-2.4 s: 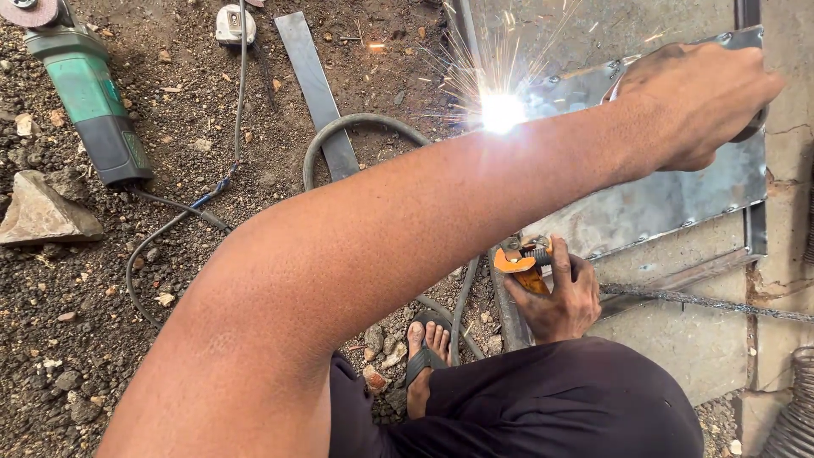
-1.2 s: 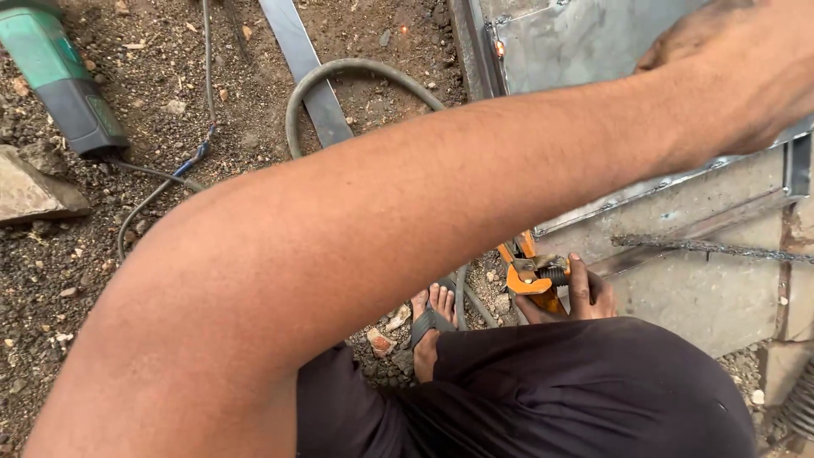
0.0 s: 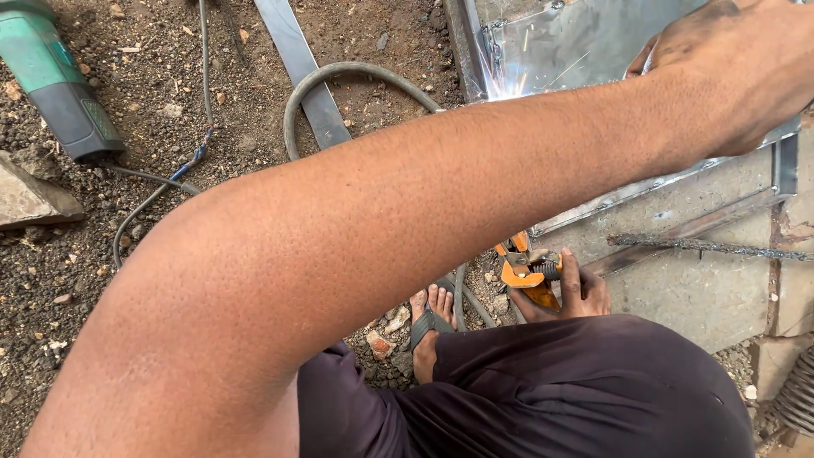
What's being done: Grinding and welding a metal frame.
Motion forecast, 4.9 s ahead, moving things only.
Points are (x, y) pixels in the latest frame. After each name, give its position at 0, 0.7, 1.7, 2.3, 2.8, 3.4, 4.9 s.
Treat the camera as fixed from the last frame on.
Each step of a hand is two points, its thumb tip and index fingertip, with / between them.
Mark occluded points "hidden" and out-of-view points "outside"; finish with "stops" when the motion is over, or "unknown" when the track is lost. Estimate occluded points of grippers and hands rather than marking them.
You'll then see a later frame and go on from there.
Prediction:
orange electrode holder with welding rod: (523, 274) (522, 275) (520, 303) (521, 300) (518, 301) (520, 300) (539, 348)
left hand: (721, 86)/(712, 78) (739, 90)/(740, 84) (754, 104)/(758, 85) (753, 131)/(738, 125) (758, 119)/(751, 101) (742, 131)/(732, 134) (684, 105)/(713, 83)
right hand: (514, 290)/(568, 252) (512, 291)/(567, 254) (556, 306)/(573, 284) (566, 297)/(571, 296) (566, 289)/(558, 302) (571, 285)/(563, 299) (543, 346)/(591, 331)

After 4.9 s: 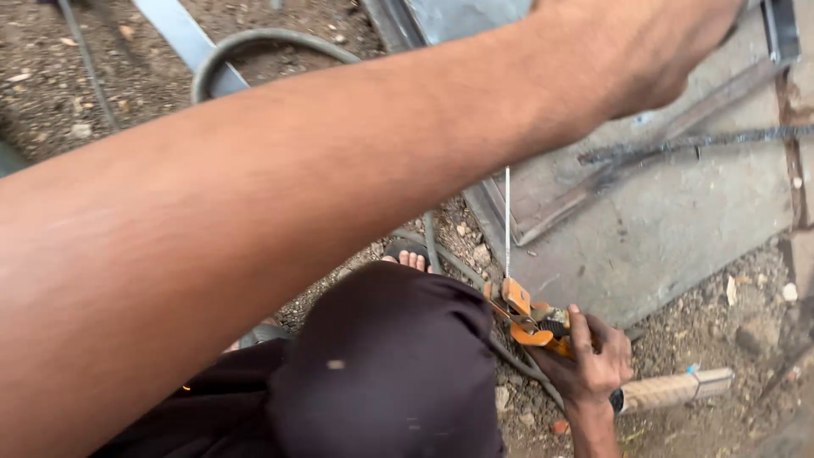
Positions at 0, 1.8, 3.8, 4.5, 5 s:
orange electrode holder with welding rod: (530, 328) (551, 299) (573, 292) (533, 311) (532, 309)
right hand: (536, 325)/(580, 305) (538, 303)/(590, 274) (550, 299)/(594, 273) (518, 312)/(564, 285) (516, 313)/(561, 285)

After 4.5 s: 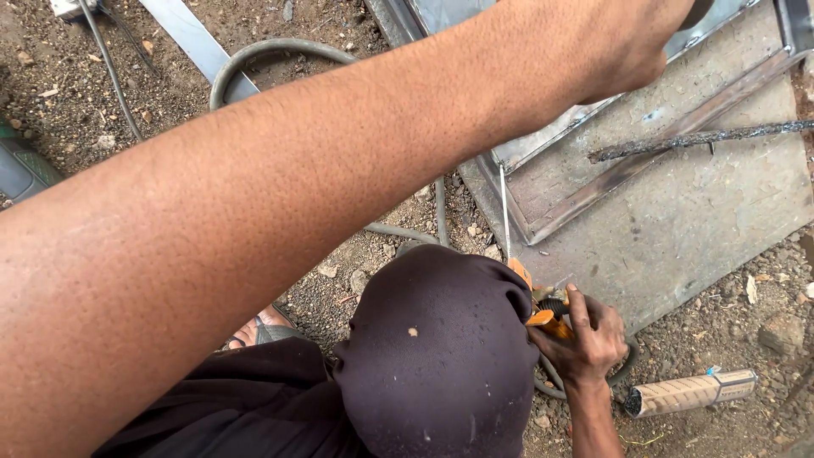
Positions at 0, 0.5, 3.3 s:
dark welding glasses: (696, 14) (684, 18) (674, 17)

